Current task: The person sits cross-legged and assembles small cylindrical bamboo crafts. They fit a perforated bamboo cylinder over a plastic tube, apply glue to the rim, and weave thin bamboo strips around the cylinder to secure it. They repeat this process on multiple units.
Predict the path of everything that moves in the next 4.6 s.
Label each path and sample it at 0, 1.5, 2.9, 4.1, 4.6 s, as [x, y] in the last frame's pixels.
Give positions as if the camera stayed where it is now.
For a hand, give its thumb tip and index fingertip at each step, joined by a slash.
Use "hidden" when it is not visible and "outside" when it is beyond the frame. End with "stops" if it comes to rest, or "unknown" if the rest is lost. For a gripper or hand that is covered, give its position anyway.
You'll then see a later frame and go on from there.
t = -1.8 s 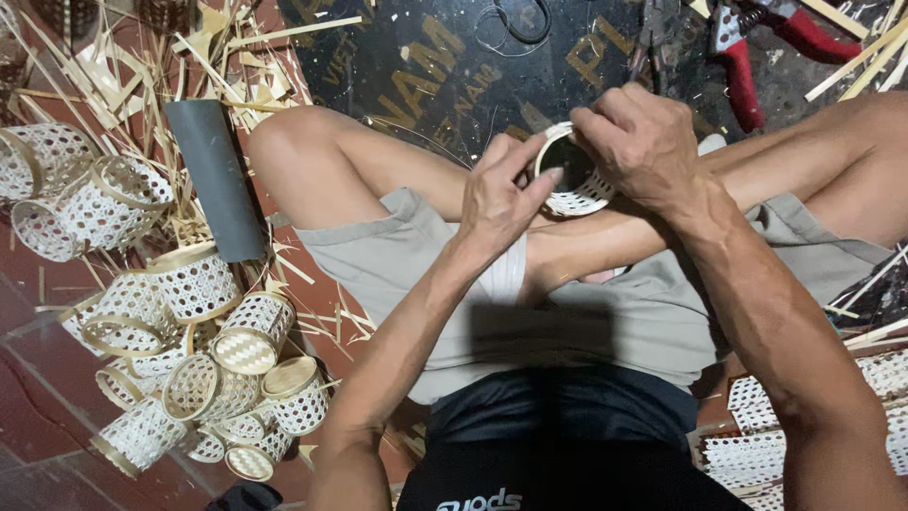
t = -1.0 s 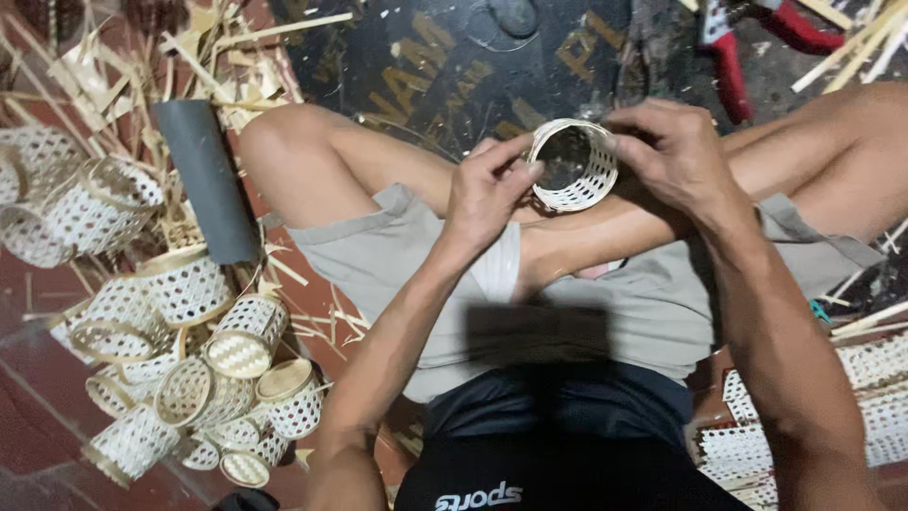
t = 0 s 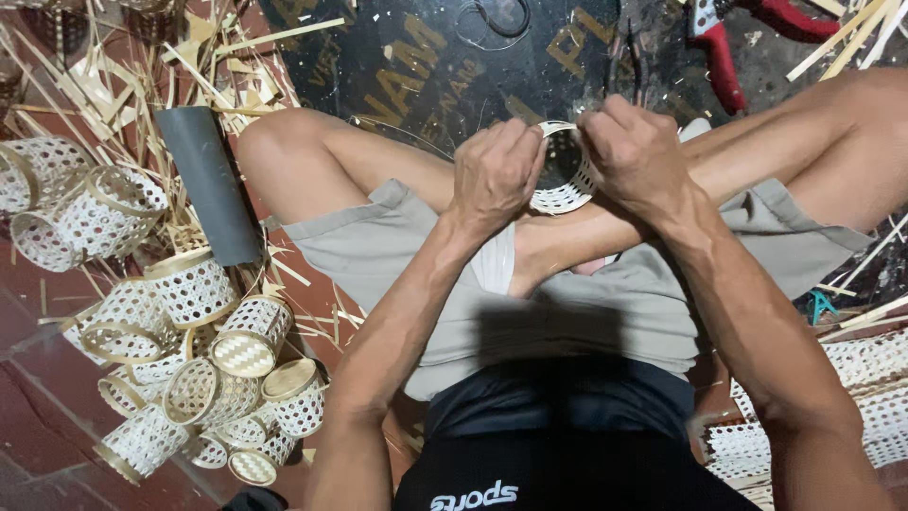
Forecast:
perforated woven bamboo cylinder: [559, 169] [533, 79] [531, 96] stops
left hand: [543, 142]/[535, 142] [481, 132]/[484, 108] [447, 95]/[456, 91] [436, 116]/[441, 114] [444, 111]/[448, 107]
right hand: [573, 137]/[585, 132] [592, 115]/[587, 62] [605, 83]/[603, 73] outside outside

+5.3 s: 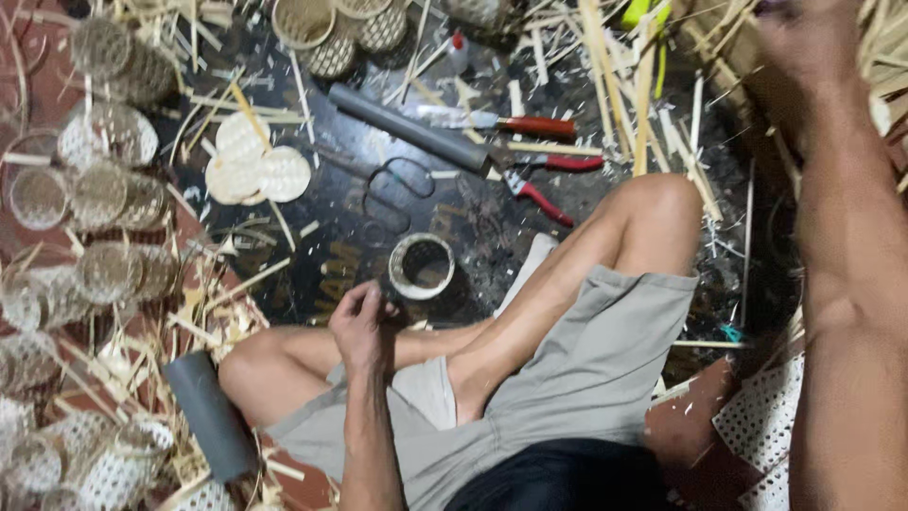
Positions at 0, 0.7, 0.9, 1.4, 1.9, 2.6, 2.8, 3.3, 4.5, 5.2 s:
short wide gray plastic tube: [211, 414] [211, 414] [211, 414] [211, 414] [191, 372] [284, 318] [327, 326] [474, 412] [412, 368] [201, 438]
thin bamboo strip: hidden hidden hidden [523, 226] [429, 207] [444, 279] [486, 323] [429, 370] [417, 400] [324, 374]
left hand: [374, 289]/[377, 285] [373, 285]/[377, 283] [369, 282]/[373, 277] [421, 314]/[432, 303] [240, 386]/[183, 403] [303, 365]/[330, 315] [323, 348]/[367, 301] [384, 396]/[444, 355] [414, 339]/[466, 319] [257, 378]/[269, 367]
right hand: [759, 22]/[766, 2] [731, 11]/[738, 2] [782, 4]/[792, 0] [615, 147]/[611, 144] [462, 175]/[466, 191] [523, 230]/[515, 244] [578, 302]/[563, 298] [392, 369]/[402, 370] [423, 419]/[396, 332] [345, 410]/[342, 402]

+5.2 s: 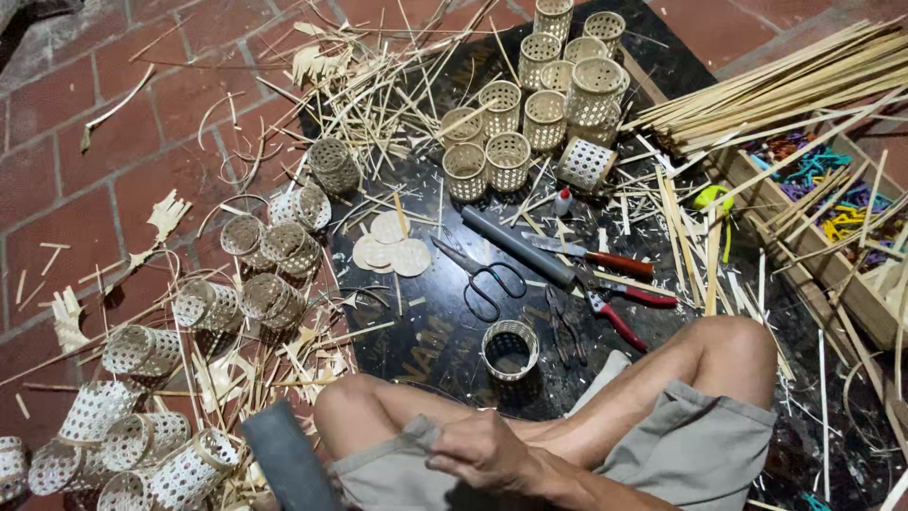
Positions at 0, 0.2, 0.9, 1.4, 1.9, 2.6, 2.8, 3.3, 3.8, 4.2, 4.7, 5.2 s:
short wide gray plastic tube: [289, 460] [293, 478] [318, 474] stops
thin bamboo strip: [422, 424] [402, 413] [474, 465] [499, 450] [514, 430] [512, 430] [510, 440] [441, 350] [490, 460] [509, 481] outside outside
left hand: [343, 424]/[347, 422] [341, 449]/[325, 456] [475, 376]/[491, 372] [517, 382]/[526, 391] [522, 386]/[532, 369] [520, 382]/[531, 374] [519, 385]/[529, 380] [374, 334]/[364, 324] [488, 395]/[514, 382] [530, 404]/[534, 379] [531, 430]/[537, 412] [535, 428]/[542, 410]
right hand: [431, 466]/[430, 456] [444, 446]/[450, 438] [510, 359]/[501, 352] [517, 349]/[508, 353] [523, 356]/[524, 358] [514, 361]/[522, 361] [513, 365]/[523, 367] [534, 372]/[520, 357] [533, 346]/[521, 338] [536, 361]/[538, 368] [535, 399]/[535, 403] [534, 400]/[538, 399]

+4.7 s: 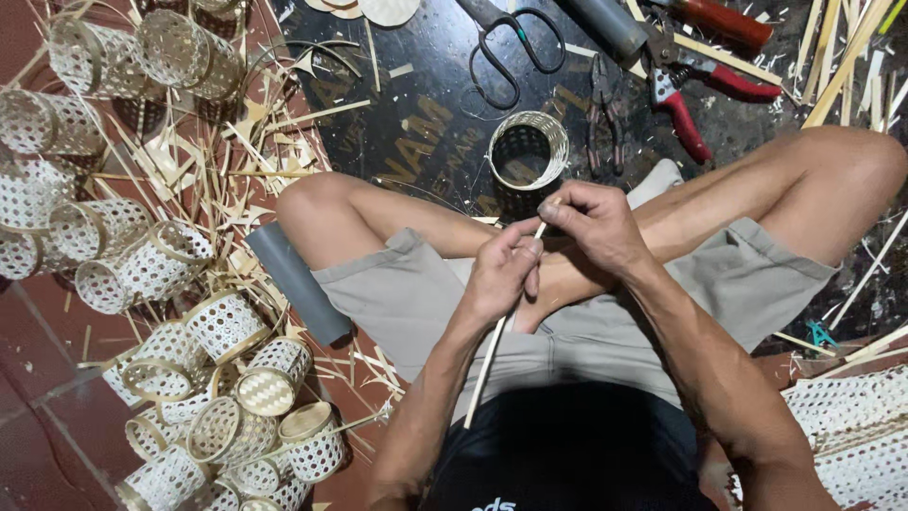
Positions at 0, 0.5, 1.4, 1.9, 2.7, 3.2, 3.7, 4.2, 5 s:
perforated woven bamboo cylinder: [528, 152] [528, 152] [528, 152] [528, 152] [528, 152] [528, 152] [528, 152] [520, 160] [416, 77]
thin bamboo strip: [501, 321] [500, 325] [589, 231] [602, 231] [656, 189] [626, 195] [592, 217] [522, 121] [622, 144]
left hand: [534, 244]/[544, 223] [540, 243]/[551, 222] [486, 270]/[510, 253] [475, 259]/[480, 232] [503, 162]/[493, 149] [467, 188]/[480, 166] [476, 242]/[487, 234] [523, 228]/[524, 211] [415, 93]/[383, 45]
right hand: [546, 212]/[545, 217] [545, 214]/[550, 214] [700, 163]/[670, 165] [730, 173]/[701, 190] [804, 173]/[773, 176] [765, 177]/[733, 186] [755, 177]/[706, 198] [590, 218]/[579, 204] [662, 201]/[663, 205]

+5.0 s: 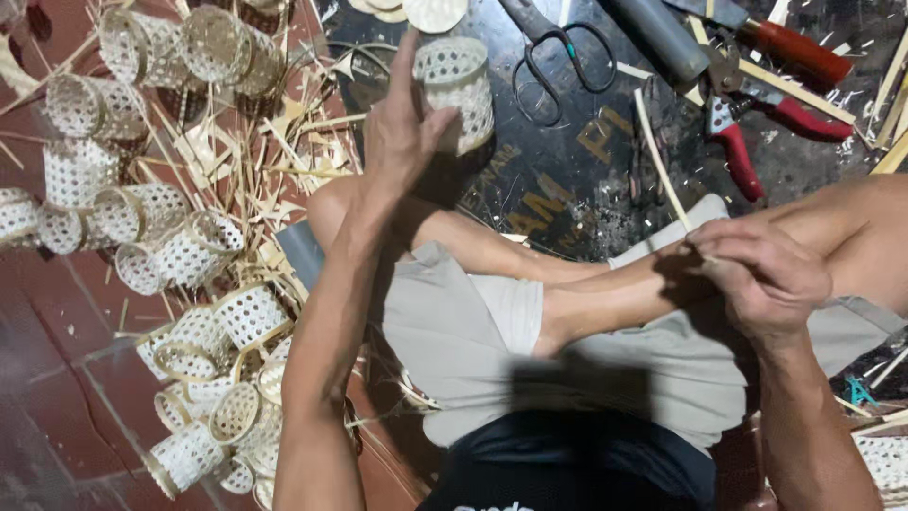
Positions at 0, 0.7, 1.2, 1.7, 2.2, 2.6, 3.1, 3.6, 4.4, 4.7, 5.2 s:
perforated woven bamboo cylinder: [454, 94] [535, 197] [535, 197] [535, 196] [536, 190] [538, 188] [539, 192] [543, 195] [551, 205] stops
thin bamboo strip: [670, 185] [626, 268] [570, 284] [539, 158] [541, 153] [541, 153] [542, 156] [544, 169] [592, 205] hidden hidden
left hand: [451, 109]/[423, 59] [467, 222]/[488, 200] [445, 275]/[464, 270] [513, 259]/[520, 234] [517, 254]/[518, 237] [522, 251]/[522, 235] [522, 249]/[524, 235] [534, 232]/[545, 210] [528, 252]/[534, 245] [379, 235]/[364, 203] [599, 267]/[628, 221]
right hand: [707, 252]/[707, 255] [801, 299]/[749, 296] [732, 252]/[692, 265] [590, 255]/[579, 241] [559, 233]/[563, 228] [561, 226]/[564, 217] [583, 222]/[584, 216] [585, 246]/[564, 229] [639, 215]/[641, 212] [667, 105]/[667, 100] unknown

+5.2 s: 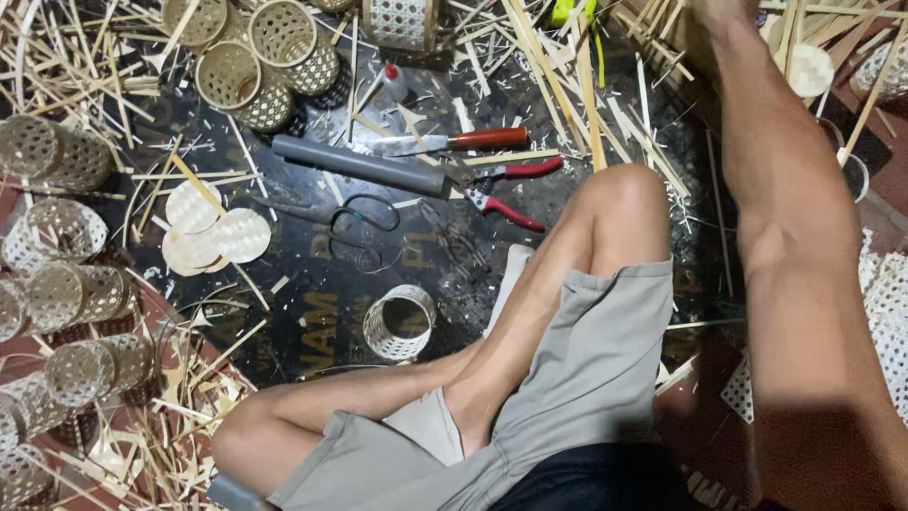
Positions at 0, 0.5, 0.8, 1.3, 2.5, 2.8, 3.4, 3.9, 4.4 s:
short wide gray plastic tube: [234, 494] [310, 418] [349, 380] [429, 313] [387, 303] [415, 310] [455, 406] outside [292, 481]
thin bamboo strip: hidden hidden [551, 157] [498, 334] [375, 366] [396, 359] [414, 434] outside [344, 424]
left hand: [425, 340]/[435, 294] [454, 388]/[499, 336] [363, 398]/[311, 326] [362, 375]/[377, 307] [384, 365]/[318, 338] [401, 376]/[342, 330] [384, 432]/[436, 382] outside/[279, 505] [274, 471]/[241, 481]

